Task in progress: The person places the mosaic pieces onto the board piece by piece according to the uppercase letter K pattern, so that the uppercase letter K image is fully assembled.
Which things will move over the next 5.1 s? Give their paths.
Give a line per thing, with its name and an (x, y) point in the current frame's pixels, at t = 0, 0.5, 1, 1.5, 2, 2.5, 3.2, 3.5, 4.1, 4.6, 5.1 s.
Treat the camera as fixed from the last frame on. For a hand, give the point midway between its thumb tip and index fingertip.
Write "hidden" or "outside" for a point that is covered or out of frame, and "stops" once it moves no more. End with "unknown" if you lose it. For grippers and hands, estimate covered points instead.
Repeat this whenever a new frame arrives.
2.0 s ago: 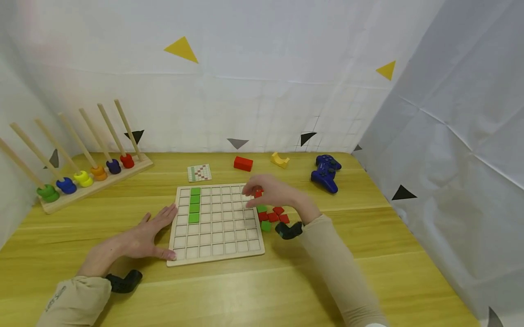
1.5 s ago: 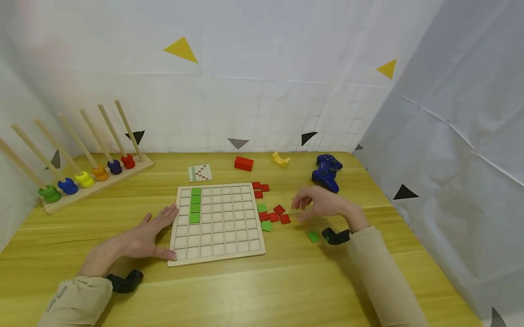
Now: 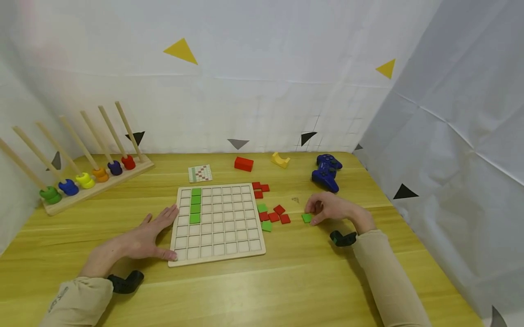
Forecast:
green square tile: (307, 218) (305, 216) (305, 212) (294, 207) (253, 206) (213, 213) (202, 222) (202, 227) (195, 229) stops
right hand: (314, 219) (313, 218) (312, 215) (302, 211) (261, 210) (222, 217) (211, 225) (208, 228) (202, 231) stops

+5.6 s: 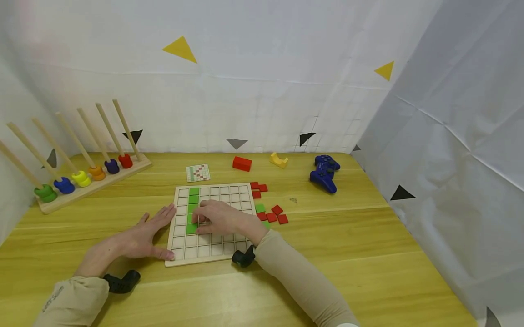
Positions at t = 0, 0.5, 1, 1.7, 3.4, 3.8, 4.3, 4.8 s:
right hand: (200, 229) (205, 222) (241, 207) (268, 203) stops

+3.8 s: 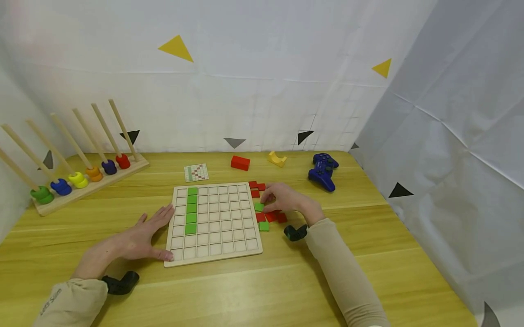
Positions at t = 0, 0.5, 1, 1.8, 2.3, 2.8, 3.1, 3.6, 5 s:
green square tile: (259, 207) (259, 206) (260, 205) (201, 222) (193, 234) (191, 241) stops
right hand: (266, 208) (266, 209) (267, 205) (210, 224) (202, 235) stops

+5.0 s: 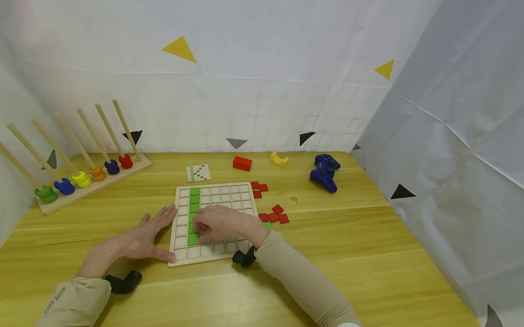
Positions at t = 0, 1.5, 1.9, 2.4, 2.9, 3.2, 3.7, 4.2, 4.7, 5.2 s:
green square tile: (268, 225) (268, 225) (268, 225) (266, 227) (266, 229) (268, 226) (264, 219) (264, 220) (264, 219) (247, 220)
right hand: (203, 239) (272, 209) (275, 221) (274, 226) (275, 229) (273, 227) (272, 221) (271, 220) (271, 220) (255, 222)

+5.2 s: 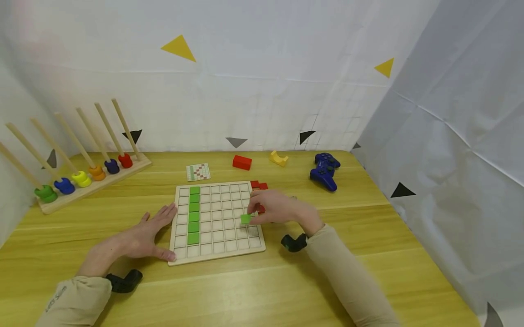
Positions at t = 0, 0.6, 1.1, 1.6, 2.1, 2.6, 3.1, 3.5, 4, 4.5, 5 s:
green square tile: (246, 219) (203, 227) (195, 246) (192, 250) stops
right hand: (255, 221) (214, 231) (205, 246) (203, 251) (202, 252) (201, 251) (201, 251) (207, 231) (248, 188) (268, 186) (270, 188)

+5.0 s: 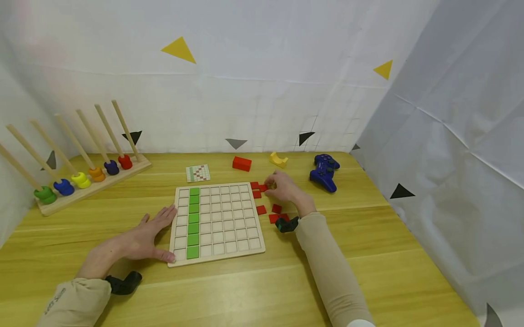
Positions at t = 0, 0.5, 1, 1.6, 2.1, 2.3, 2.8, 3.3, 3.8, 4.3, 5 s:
red square tile: (263, 188) (264, 190) (259, 177) (235, 186) stops
right hand: (270, 189) (271, 190) (267, 179) (243, 188) (241, 191) (241, 190) (241, 189) (242, 181) (262, 178) (261, 184) (261, 188)

